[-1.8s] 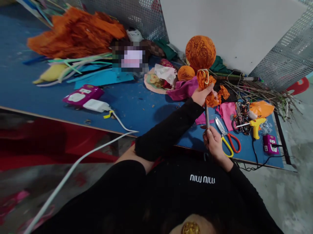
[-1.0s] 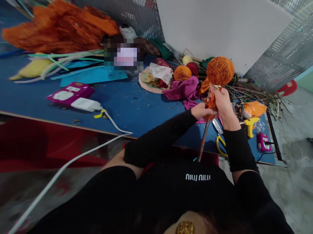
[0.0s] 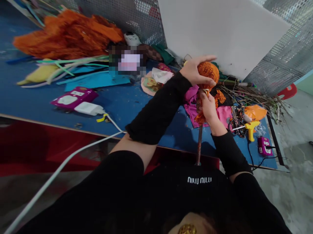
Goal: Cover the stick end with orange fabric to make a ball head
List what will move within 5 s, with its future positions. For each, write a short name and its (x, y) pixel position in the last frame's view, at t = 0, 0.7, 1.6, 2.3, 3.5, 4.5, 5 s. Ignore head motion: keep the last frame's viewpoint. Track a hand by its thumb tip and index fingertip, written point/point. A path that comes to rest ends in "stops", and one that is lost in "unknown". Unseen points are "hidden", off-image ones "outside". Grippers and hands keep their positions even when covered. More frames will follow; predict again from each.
stick with orange fabric ball head: (207, 76) (202, 83) (213, 82) (213, 68) (214, 109) (216, 117) (214, 112)
left hand: (215, 84)/(215, 66) (210, 82)/(215, 78) (218, 80)/(212, 70) (226, 82)/(210, 81) (209, 112)/(207, 111) (210, 112)/(209, 113) (207, 113)/(206, 112)

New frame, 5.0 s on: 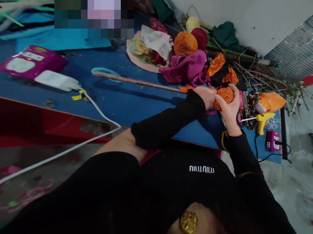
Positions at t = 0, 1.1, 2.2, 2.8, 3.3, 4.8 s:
stick with orange fabric ball head: (224, 98) (229, 92) (236, 89) (269, 90) (282, 99) outside
left hand: (214, 98)/(212, 96) (218, 99)/(214, 92) (219, 88)/(219, 87) (219, 84)/(216, 83) unknown
right hand: (218, 95)/(229, 86) (231, 94)/(237, 84) unknown

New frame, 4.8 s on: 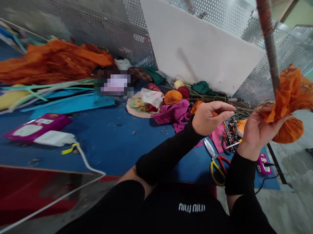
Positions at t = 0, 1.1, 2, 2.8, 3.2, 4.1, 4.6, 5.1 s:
stick with orange fabric ball head: (286, 120) (233, 102) (220, 117) (222, 119) (221, 120) (128, 31) (166, 99) (182, 117)
left hand: (234, 113)/(236, 112) (223, 111)/(223, 95) (209, 121)/(214, 111) (212, 121)/(210, 121) (211, 123)/(210, 120) (149, 52)/(150, 51) (181, 103)/(169, 115) (196, 118)/(201, 125)
right hand: (290, 113)/(288, 105) (210, 110)/(208, 114) (213, 124)/(226, 108) (223, 119)/(226, 108) (224, 118)/(225, 109) (200, 123)/(198, 125) (199, 162)/(198, 161) (198, 137)/(199, 136)

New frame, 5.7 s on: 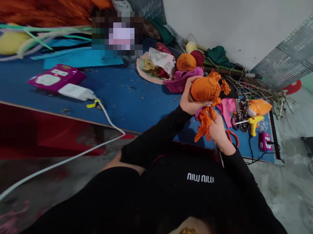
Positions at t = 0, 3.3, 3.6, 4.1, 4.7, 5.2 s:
stick with orange fabric ball head: (204, 90) (201, 98) (204, 97) (201, 98) (201, 101) (201, 101)
right hand: (205, 110)/(201, 113) (207, 108)/(207, 110) (209, 108)/(208, 109) (204, 108)/(204, 109) (204, 108)/(205, 110) (207, 106)/(207, 110)

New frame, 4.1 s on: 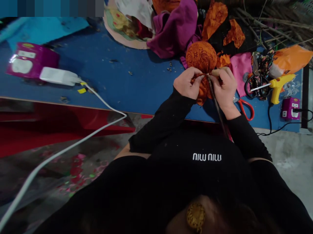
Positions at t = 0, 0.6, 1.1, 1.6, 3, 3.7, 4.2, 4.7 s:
stick with orange fabric ball head: (202, 59) (203, 64) (204, 64) (205, 65) (206, 67) (190, 29) hidden outside
left hand: (205, 76)/(202, 76) (205, 80)/(201, 80) (203, 79)/(198, 79) (204, 78)/(197, 78) (203, 81)/(199, 85) (208, 46)/(206, 60) unknown
right hand: (208, 74)/(208, 76) (209, 75)/(211, 77) (212, 70)/(213, 77) (211, 69)/(216, 77) (214, 81)/(214, 81) (205, 90)/(215, 78) (217, 59)/(217, 77) (207, 72)/(203, 84)

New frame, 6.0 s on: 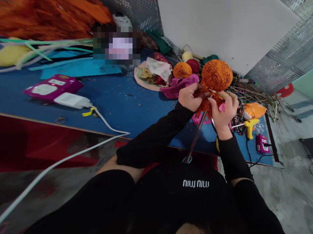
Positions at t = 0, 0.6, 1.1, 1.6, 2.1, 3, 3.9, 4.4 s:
left hand: (207, 93)/(205, 92) (211, 98)/(208, 92) (207, 92)/(207, 91) (208, 89)/(205, 92) (202, 89)/(202, 91) (212, 98)/(205, 93) unknown
right hand: (212, 99)/(218, 94) (215, 95)/(213, 94) (214, 95)/(213, 93) (220, 92)/(218, 95) (222, 93)/(219, 95) (219, 96)/(216, 98) (218, 93)/(218, 97) (208, 102)/(213, 100)

